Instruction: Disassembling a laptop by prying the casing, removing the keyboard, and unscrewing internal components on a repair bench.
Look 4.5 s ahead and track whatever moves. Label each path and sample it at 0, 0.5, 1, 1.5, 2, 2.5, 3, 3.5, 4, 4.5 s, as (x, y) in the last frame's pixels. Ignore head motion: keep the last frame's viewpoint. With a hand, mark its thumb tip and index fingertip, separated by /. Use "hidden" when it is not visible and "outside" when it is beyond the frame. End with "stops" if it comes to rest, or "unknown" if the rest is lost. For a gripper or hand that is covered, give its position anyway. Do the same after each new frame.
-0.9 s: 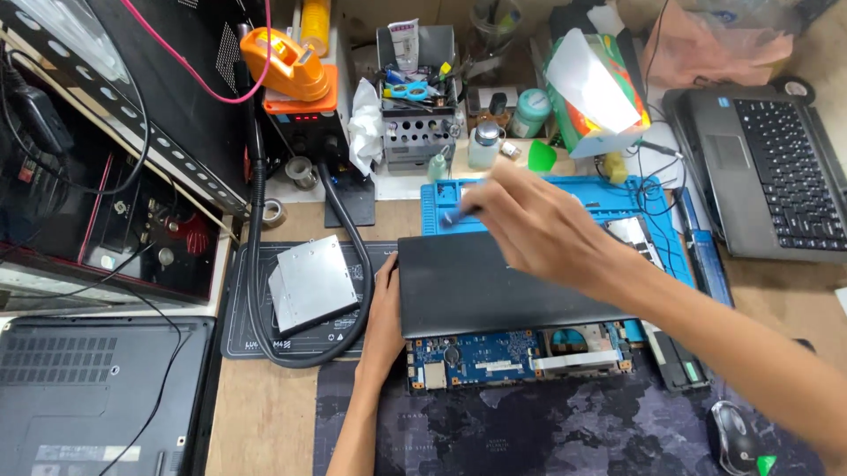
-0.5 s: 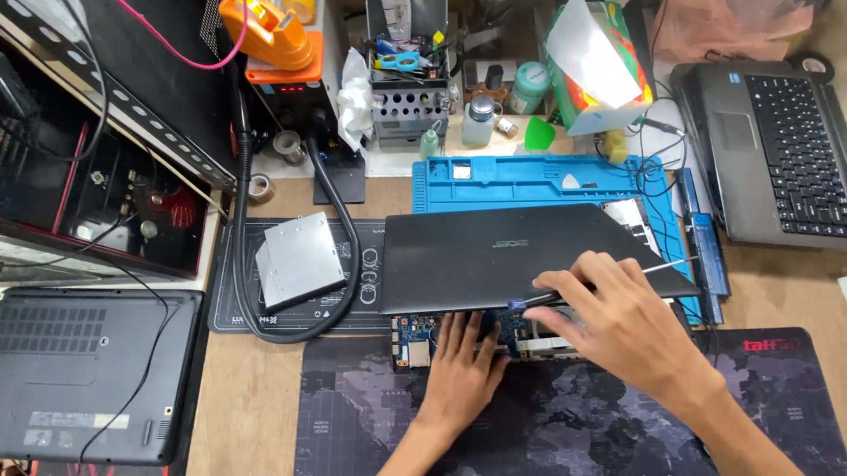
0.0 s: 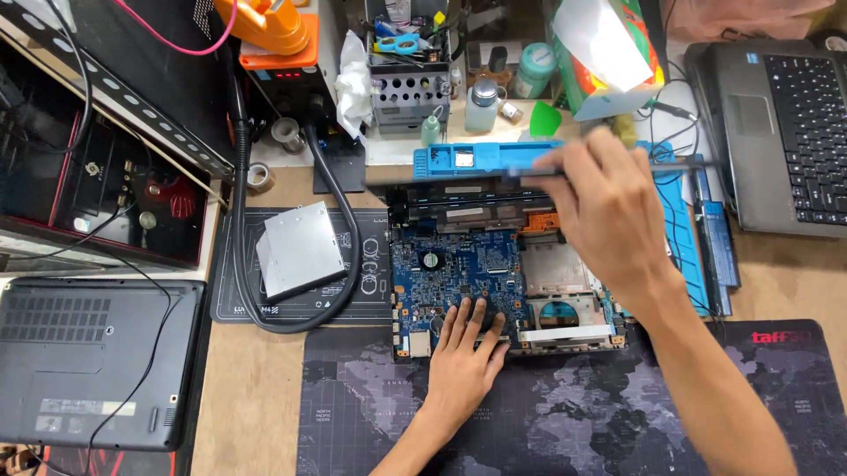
blue-capped screwdriver: (582, 169) (543, 97) (483, 191) (412, 204) (402, 210) (394, 200) (390, 205) (399, 200) (399, 196) (400, 204)
black Acer laptop lid with screen: (536, 180) (529, 153) stops
left hand: (509, 345)/(503, 313) (503, 346)/(502, 316) (414, 275)/(413, 252) (404, 244)/(395, 225) (403, 243)/(402, 232) stops
right hand: (539, 174)/(546, 169) (518, 115)/(545, 109) (466, 203)/(462, 176) (413, 206)/(424, 178) (408, 211)/(412, 186) (389, 202)/(397, 191) (380, 211)/(384, 196) (392, 202)/(404, 186) (402, 197)/(404, 181) (392, 211)/(398, 191)

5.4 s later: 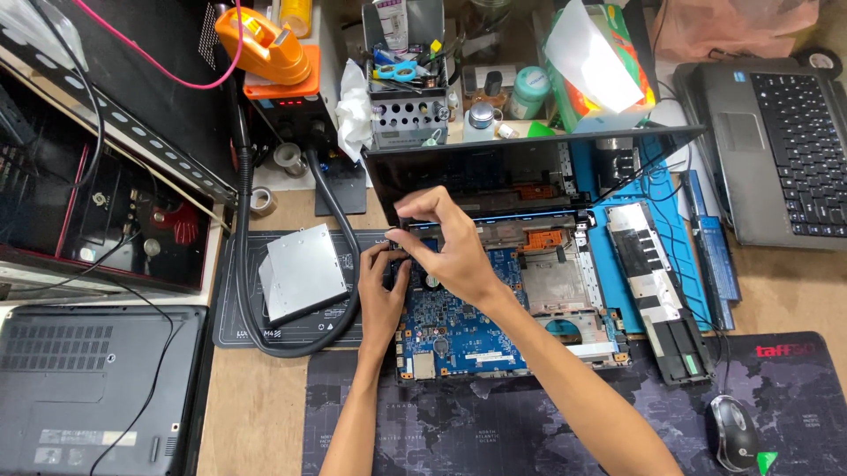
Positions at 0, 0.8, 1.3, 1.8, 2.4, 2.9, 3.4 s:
right hand: (396, 231)/(404, 212) (396, 230)/(396, 212) (400, 230)/(399, 214) (396, 232)/(399, 218) (405, 226)/(408, 214) (403, 235)/(405, 211) (418, 228)/(421, 209)

